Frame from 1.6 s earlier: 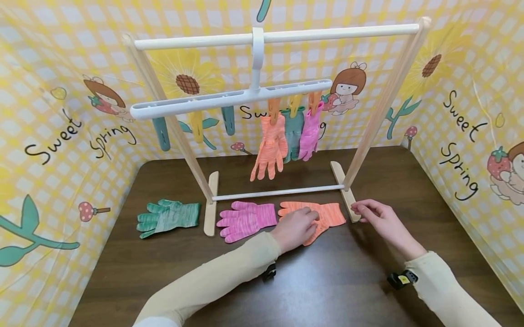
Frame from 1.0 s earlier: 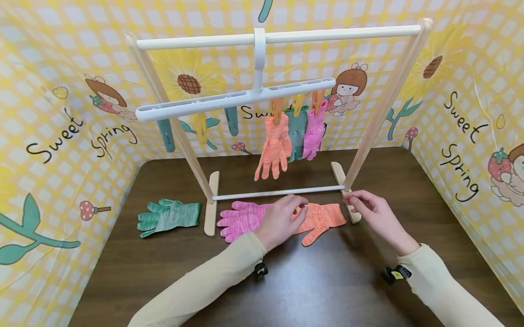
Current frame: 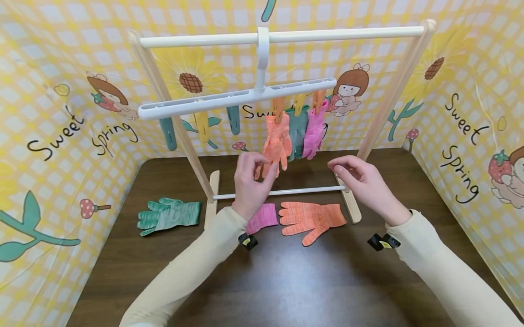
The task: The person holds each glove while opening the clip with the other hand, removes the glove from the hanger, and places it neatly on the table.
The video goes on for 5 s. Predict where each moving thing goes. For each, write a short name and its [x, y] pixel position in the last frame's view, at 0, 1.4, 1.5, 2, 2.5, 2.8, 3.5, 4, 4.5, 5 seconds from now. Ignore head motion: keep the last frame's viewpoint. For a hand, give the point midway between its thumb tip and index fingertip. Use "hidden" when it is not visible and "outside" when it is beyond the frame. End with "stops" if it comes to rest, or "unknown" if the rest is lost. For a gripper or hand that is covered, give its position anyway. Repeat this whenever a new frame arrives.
orange knit glove: [278, 144] [278, 148] [279, 148] [281, 155] [281, 159] [280, 158] [281, 159] [278, 165] [277, 174] [276, 181]
left hand: [263, 164] [264, 138] [263, 139] [262, 139] [262, 140] [262, 141] [264, 142] [262, 149] [261, 160] [263, 167]
right hand: [322, 167] [283, 121] [282, 118] [277, 114] [271, 105] [266, 105] [270, 103] [271, 101] [271, 104] [273, 105]

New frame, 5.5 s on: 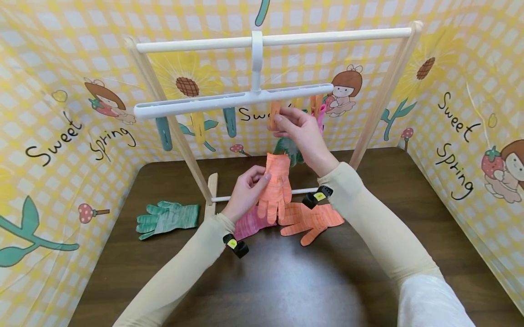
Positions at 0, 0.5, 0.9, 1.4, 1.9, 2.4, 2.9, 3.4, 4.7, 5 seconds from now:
orange knit glove: [276, 189] [283, 202] [303, 223] [321, 255] [320, 258] [326, 259] [327, 256] stops
left hand: [262, 175] [272, 188] [296, 209] [319, 241] [319, 241] [318, 239] [318, 236] [314, 236] [296, 205] [286, 182]
right hand: [267, 114] [286, 134] [307, 154] [319, 162] [321, 166] [321, 167] [321, 170] [319, 172] [309, 147] [304, 136]

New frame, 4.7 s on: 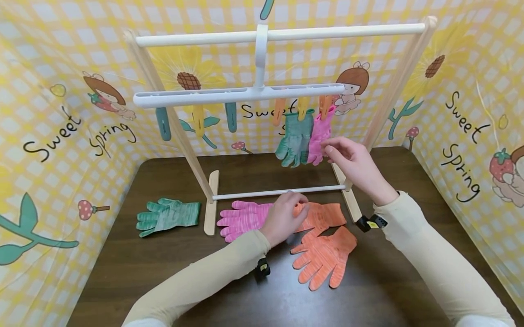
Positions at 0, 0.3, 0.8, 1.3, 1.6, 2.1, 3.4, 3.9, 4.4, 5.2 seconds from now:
green knit glove: [295, 139] [295, 139] [295, 139] [297, 140] [296, 140] [292, 146] [293, 158] [292, 162] [284, 170] [262, 181]
left hand: [299, 205] [289, 181] [275, 138] [281, 124] [281, 125] [277, 127] [275, 133] [276, 139] [269, 151] [250, 164]
right hand: [313, 146] [308, 135] [302, 114] [300, 107] [301, 107] [297, 108] [289, 107] [292, 105] [293, 106] [296, 108]

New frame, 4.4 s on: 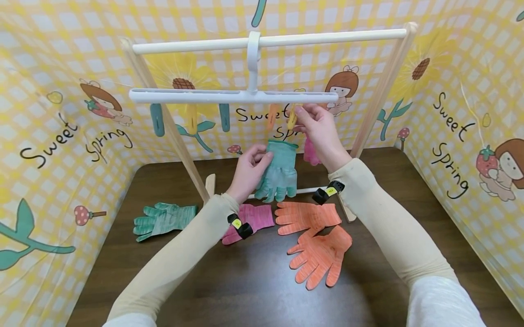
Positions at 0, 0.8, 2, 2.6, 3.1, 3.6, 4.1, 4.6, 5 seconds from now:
green knit glove: [278, 171] [257, 182] [211, 205] [184, 227] [166, 259] [173, 253] [145, 255] stops
left hand: [264, 152] [245, 166] [203, 191] [181, 210] [170, 240] [177, 237] stops
right hand: [286, 108] [288, 111] [300, 126] [304, 143] [303, 147] [303, 149] stops

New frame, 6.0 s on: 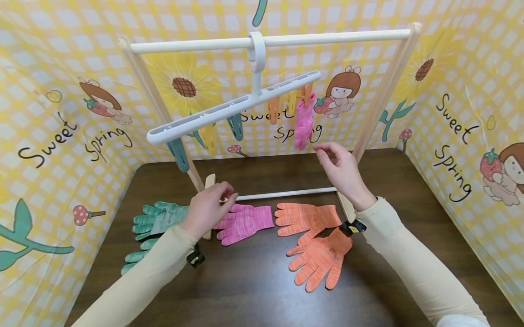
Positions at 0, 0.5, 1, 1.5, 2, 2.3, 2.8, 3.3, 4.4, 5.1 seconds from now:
pink knit glove: [304, 123] [304, 123] [304, 123] [304, 123] [301, 122] [301, 123] [301, 131] [311, 141] [323, 153] [326, 154]
left hand: [227, 196] [253, 172] [270, 145] [280, 128] [288, 122] [288, 122] [288, 130] [297, 138] [307, 149] [311, 151]
right hand: [306, 149] [306, 145] [306, 142] [307, 142] [309, 143] [311, 143] [312, 141] [318, 127] [317, 112] [323, 111]

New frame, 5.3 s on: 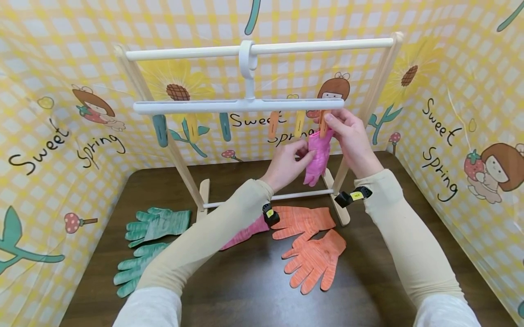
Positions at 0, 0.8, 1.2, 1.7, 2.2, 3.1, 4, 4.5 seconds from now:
pink knit glove: [318, 156] [303, 174] [292, 180] [288, 189] [283, 197] [264, 217] [253, 253] [248, 264]
left hand: [304, 155] [296, 166] [286, 174] [281, 182] [278, 189] [262, 209] [251, 241] [250, 250]
right hand: [315, 114] [315, 114] [313, 113] [312, 123] [308, 150] [313, 171] [314, 174] [315, 178]

